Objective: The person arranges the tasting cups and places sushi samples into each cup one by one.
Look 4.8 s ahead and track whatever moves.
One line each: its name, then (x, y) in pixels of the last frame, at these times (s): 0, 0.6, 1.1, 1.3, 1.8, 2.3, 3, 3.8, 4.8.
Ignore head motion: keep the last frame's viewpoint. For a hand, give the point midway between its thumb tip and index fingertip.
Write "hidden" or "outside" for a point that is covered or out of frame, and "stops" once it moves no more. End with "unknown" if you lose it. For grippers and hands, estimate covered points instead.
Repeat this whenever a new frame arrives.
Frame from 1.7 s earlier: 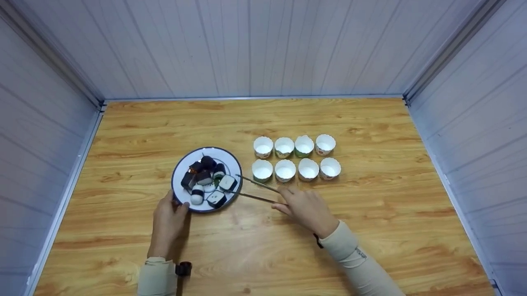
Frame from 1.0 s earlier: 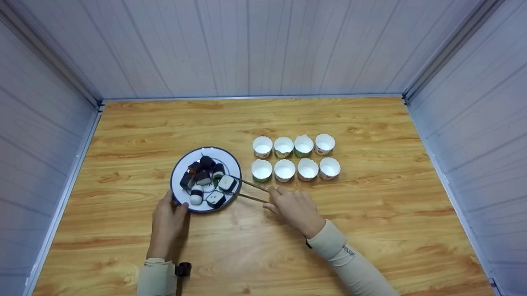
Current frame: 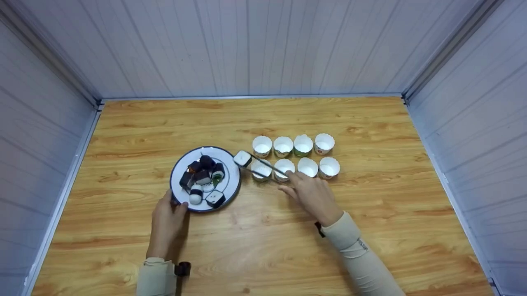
metal tongs: (270, 172) (287, 157) (286, 157) (285, 158) (286, 158) (264, 182) (244, 206) (244, 205) (288, 163)
square white-topped sushi roll: (242, 159) (263, 142) (262, 144) stops
square sushi roll with dotted center: (216, 199) (216, 199) (216, 199) (216, 199) (216, 199) (216, 199) (216, 199) (215, 195) (265, 147)
right hand: (281, 182) (295, 165) (294, 166) (294, 166) (293, 166) (273, 188) (255, 209) (254, 209) (297, 172)

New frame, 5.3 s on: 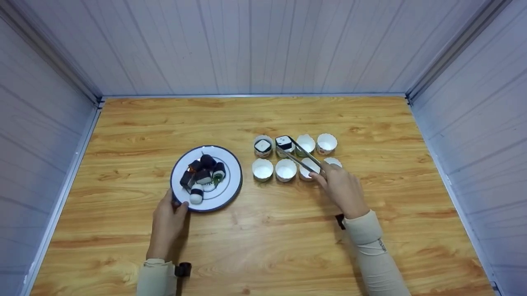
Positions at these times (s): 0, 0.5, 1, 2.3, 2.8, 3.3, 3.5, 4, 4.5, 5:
metal tongs: (305, 160) (305, 160) (305, 159) (257, 179) (250, 175) (248, 174) (248, 173) (262, 166) (304, 158) (332, 155)
cone sushi with green topping: (218, 172) (218, 172) (218, 172) (218, 172) (218, 172) (218, 172) (219, 171) (233, 158) (276, 143) (306, 139)
right hand: (314, 173) (314, 173) (314, 173) (266, 184) (259, 180) (257, 177) (257, 177) (272, 171) (311, 164) (338, 163)

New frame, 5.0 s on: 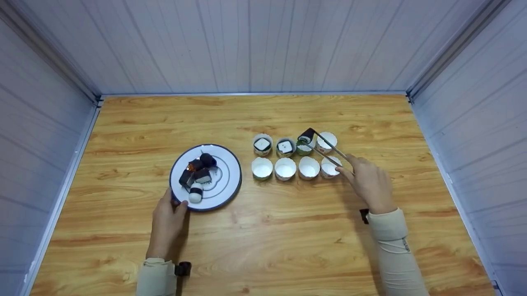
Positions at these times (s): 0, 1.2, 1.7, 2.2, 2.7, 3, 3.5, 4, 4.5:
metal tongs: (332, 154) (335, 158) (336, 157) (331, 153) (282, 162) (254, 170) (233, 178) (230, 181) (234, 178)
cone sushi with green topping: (306, 137) (308, 144) (311, 148) stops
right hand: (338, 162) (340, 163) (343, 162) (338, 159) (292, 166) (265, 175) (243, 180) (241, 184) (249, 183)

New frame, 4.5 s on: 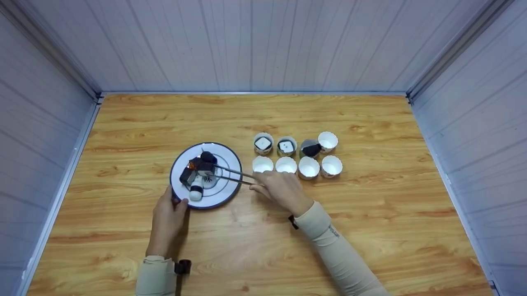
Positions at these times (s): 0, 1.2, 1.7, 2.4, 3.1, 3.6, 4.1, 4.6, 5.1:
metal tongs: (236, 176) (344, 151) (350, 155) (349, 155) (277, 164) (244, 171) (234, 169) (234, 168) (241, 170)
seaweed-wrapped rice block sushi: (206, 169) (321, 131) (328, 136) (328, 141) stops
right hand: (250, 182) (351, 164) (358, 169) (355, 168) (288, 169) (255, 176) (246, 175) (245, 176) (254, 179)

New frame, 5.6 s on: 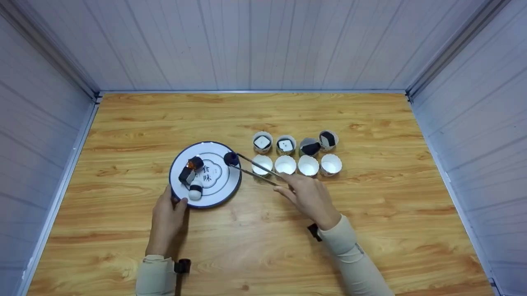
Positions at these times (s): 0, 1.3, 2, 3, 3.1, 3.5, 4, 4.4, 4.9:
metal tongs: (262, 173) (291, 179) (255, 183) (226, 195) (226, 195) (230, 193) (253, 188) (279, 184) (311, 180)
dark purple-topped sushi: (231, 159) (261, 165) stops
white nigiri with seaweed band: (195, 191) (195, 191) (195, 191) (193, 190) (193, 190) (198, 186) (221, 177) (249, 169) (282, 162)
right hand: (274, 182) (301, 187) (266, 189) (236, 199) (235, 199) (238, 195) (263, 193) (290, 190) (317, 187)

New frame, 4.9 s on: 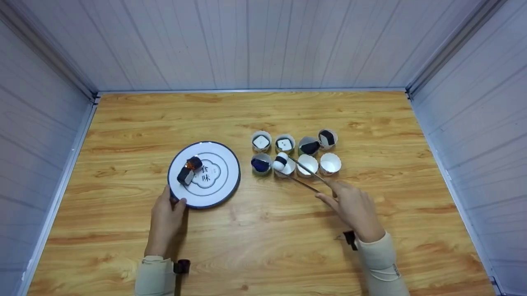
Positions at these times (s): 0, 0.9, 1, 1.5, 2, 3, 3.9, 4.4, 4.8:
metal tongs: (310, 179) (312, 178) (312, 178) (279, 172) (237, 172) (216, 172) (228, 175) (233, 175) (256, 176)
orange roe-topped sushi: (194, 163) (194, 163) (194, 163) (194, 163) (194, 163) (193, 163) (206, 166) (210, 165) (233, 163)
right hand: (316, 186) (319, 186) (319, 185) (286, 177) (247, 178) (228, 183) (239, 184) (244, 183) (266, 186)

